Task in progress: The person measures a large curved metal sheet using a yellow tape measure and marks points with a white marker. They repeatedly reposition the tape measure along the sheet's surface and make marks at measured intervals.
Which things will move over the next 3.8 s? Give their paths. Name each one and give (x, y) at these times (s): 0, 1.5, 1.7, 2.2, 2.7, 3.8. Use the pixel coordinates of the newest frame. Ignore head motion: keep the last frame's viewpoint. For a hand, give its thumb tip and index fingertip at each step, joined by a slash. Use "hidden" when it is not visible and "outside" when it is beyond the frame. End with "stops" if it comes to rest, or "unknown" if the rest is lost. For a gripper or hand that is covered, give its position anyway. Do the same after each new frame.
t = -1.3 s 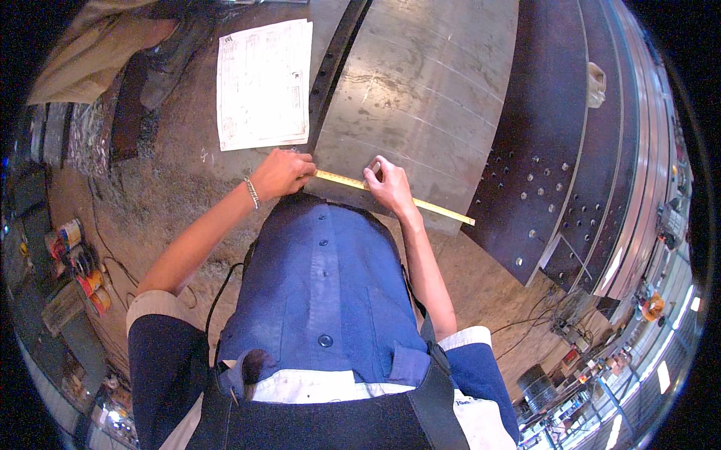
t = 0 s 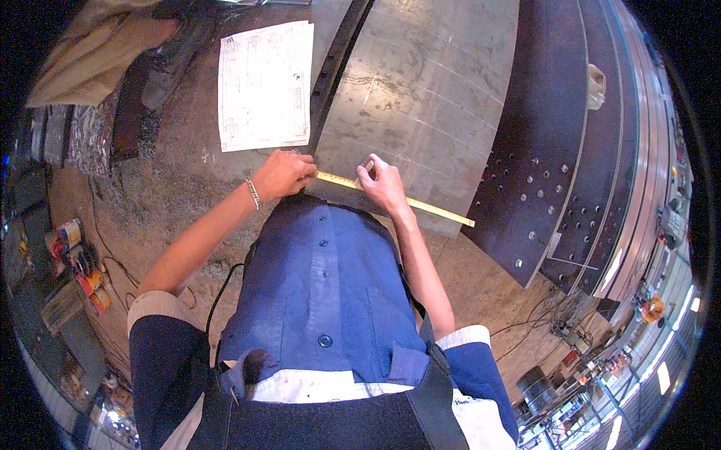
yellow tape measure: (412, 202) (398, 195) (399, 194) (399, 194) (399, 194) (409, 197)

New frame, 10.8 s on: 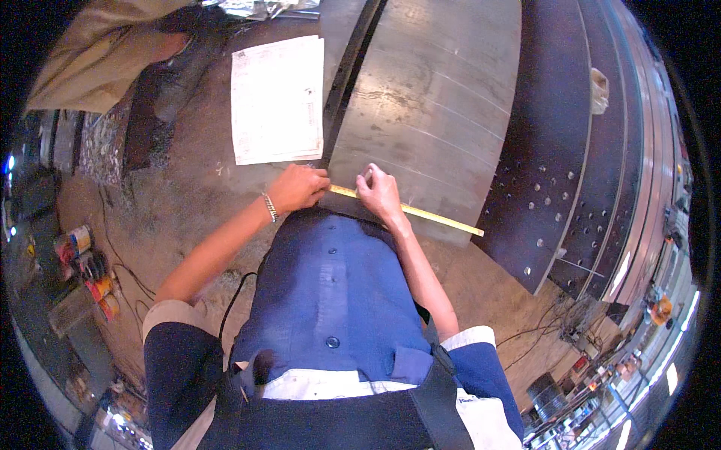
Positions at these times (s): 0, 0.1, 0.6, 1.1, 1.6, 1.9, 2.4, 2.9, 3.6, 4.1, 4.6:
white marker: (368, 173) (368, 172) (367, 173) (363, 174) (367, 174) (368, 174) (367, 174) (366, 176) (371, 178) (368, 180) (421, 171)
right hand: (358, 177)/(365, 178) (358, 177)/(365, 180) (358, 177)/(364, 177) (353, 178)/(361, 174) (357, 176)/(364, 177) (359, 177)/(366, 177) (358, 178)/(365, 178) (357, 177)/(364, 176) (360, 177)/(367, 182) (359, 177)/(366, 179) (420, 165)/(420, 168)

